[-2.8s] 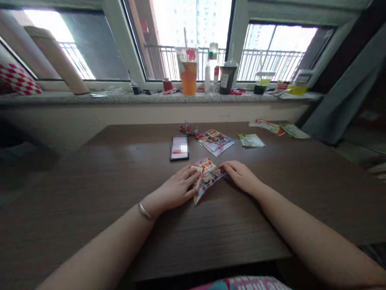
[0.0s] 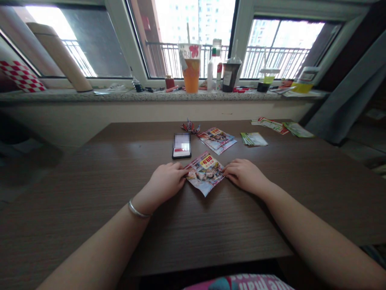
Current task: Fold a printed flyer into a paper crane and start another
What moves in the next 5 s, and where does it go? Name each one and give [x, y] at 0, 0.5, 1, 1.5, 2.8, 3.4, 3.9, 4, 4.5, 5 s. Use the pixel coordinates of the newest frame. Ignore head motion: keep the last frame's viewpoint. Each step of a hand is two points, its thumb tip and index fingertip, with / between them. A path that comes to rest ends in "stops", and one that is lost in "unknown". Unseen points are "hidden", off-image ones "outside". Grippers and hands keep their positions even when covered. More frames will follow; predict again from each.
left hand: [186, 177]/[190, 174] [190, 174]/[184, 176] [192, 172]/[186, 170] [192, 173]/[188, 167] [187, 170]/[189, 170] [195, 180]/[202, 180] [198, 193]/[210, 185] [199, 195]/[210, 185] [201, 197]/[205, 186] [206, 197]/[206, 186]
right hand: [226, 175]/[224, 178] [227, 172]/[225, 175] [220, 172]/[223, 169] [218, 173]/[220, 166] [226, 170]/[223, 171] [222, 179]/[220, 180] [223, 182]/[219, 184] [222, 183]/[217, 184] [219, 183]/[217, 184] [216, 181]/[217, 184]

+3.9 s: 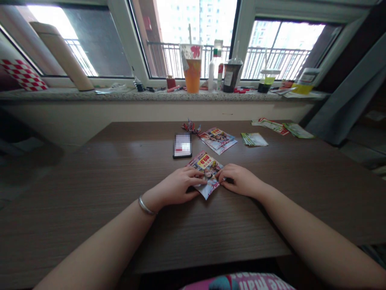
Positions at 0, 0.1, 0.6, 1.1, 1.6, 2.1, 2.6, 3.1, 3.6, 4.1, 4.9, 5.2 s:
left hand: [198, 193]/[210, 185] [200, 195]/[211, 185] [201, 196]/[206, 186] [206, 197]/[206, 186] [202, 178]/[198, 185] [197, 174]/[193, 180] [195, 176]/[194, 178] [195, 179]/[193, 178] [195, 179]/[197, 182] [197, 182]/[200, 180] [196, 180]/[197, 178] [197, 179]/[196, 179]
right hand: [223, 182]/[219, 184] [222, 183]/[217, 184] [219, 183]/[217, 184] [216, 181]/[217, 184] [216, 183]/[213, 181] [218, 179]/[214, 179] [216, 182]/[212, 182] stops

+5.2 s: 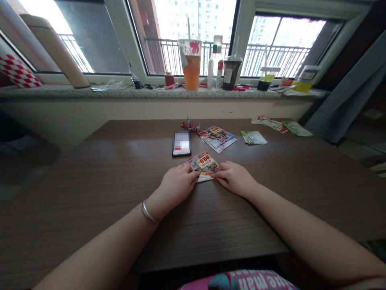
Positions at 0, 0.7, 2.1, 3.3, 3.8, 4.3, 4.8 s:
left hand: [198, 178]/[197, 178] [197, 182]/[205, 174] [202, 189]/[209, 177] [205, 188]/[211, 180] stops
right hand: [216, 178]/[212, 179] [218, 177]/[215, 178] [216, 181]/[214, 181] [216, 181]/[214, 180] [222, 178]/[221, 179] [228, 176]/[229, 178] [232, 172]/[231, 173]

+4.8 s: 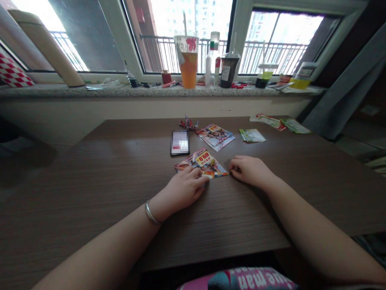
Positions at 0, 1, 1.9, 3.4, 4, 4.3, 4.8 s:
left hand: [205, 187]/[210, 181] [199, 182]/[205, 179] [199, 175]/[198, 159] [198, 171]/[194, 174] stops
right hand: [233, 170]/[232, 172] [221, 179]/[217, 177] [220, 176]/[214, 164] [222, 177]/[224, 179] [222, 177]/[216, 175] stops

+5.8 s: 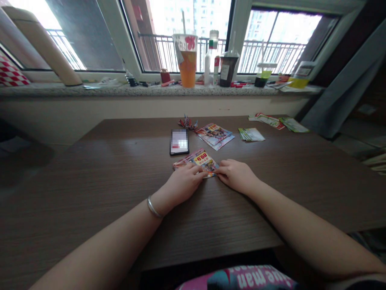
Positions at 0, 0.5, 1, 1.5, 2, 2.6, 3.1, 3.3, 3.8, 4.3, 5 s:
left hand: [202, 179]/[209, 176] [206, 183]/[211, 176] [207, 184]/[212, 175] [206, 185]/[211, 176] [206, 185]/[211, 175] [208, 188]/[213, 175] [209, 187]/[214, 176] [207, 187]/[214, 176] [195, 185]/[202, 182] [183, 185]/[191, 186] [180, 184]/[183, 188]
right hand: [218, 174]/[216, 176] [222, 174]/[217, 175] [221, 174]/[219, 176] [228, 174]/[227, 176] [230, 172]/[229, 174] [220, 177]/[219, 179] stops

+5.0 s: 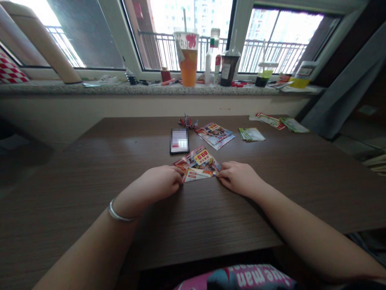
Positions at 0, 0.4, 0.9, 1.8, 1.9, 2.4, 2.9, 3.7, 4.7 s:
left hand: [180, 183]/[183, 187] [198, 181]/[198, 175] [198, 176]/[198, 177] [202, 174]/[198, 178] [201, 173]/[197, 177] [193, 167]/[192, 169] [196, 169]/[196, 169] [193, 171]/[193, 173] [183, 164]/[184, 165]
right hand: [220, 177]/[221, 180] [220, 174]/[219, 173] [215, 176]/[214, 175] [218, 174]/[217, 175] [219, 174]/[218, 174] [227, 170]/[225, 170] [219, 171]/[218, 173] [218, 174]/[217, 177] [231, 180]/[232, 181]

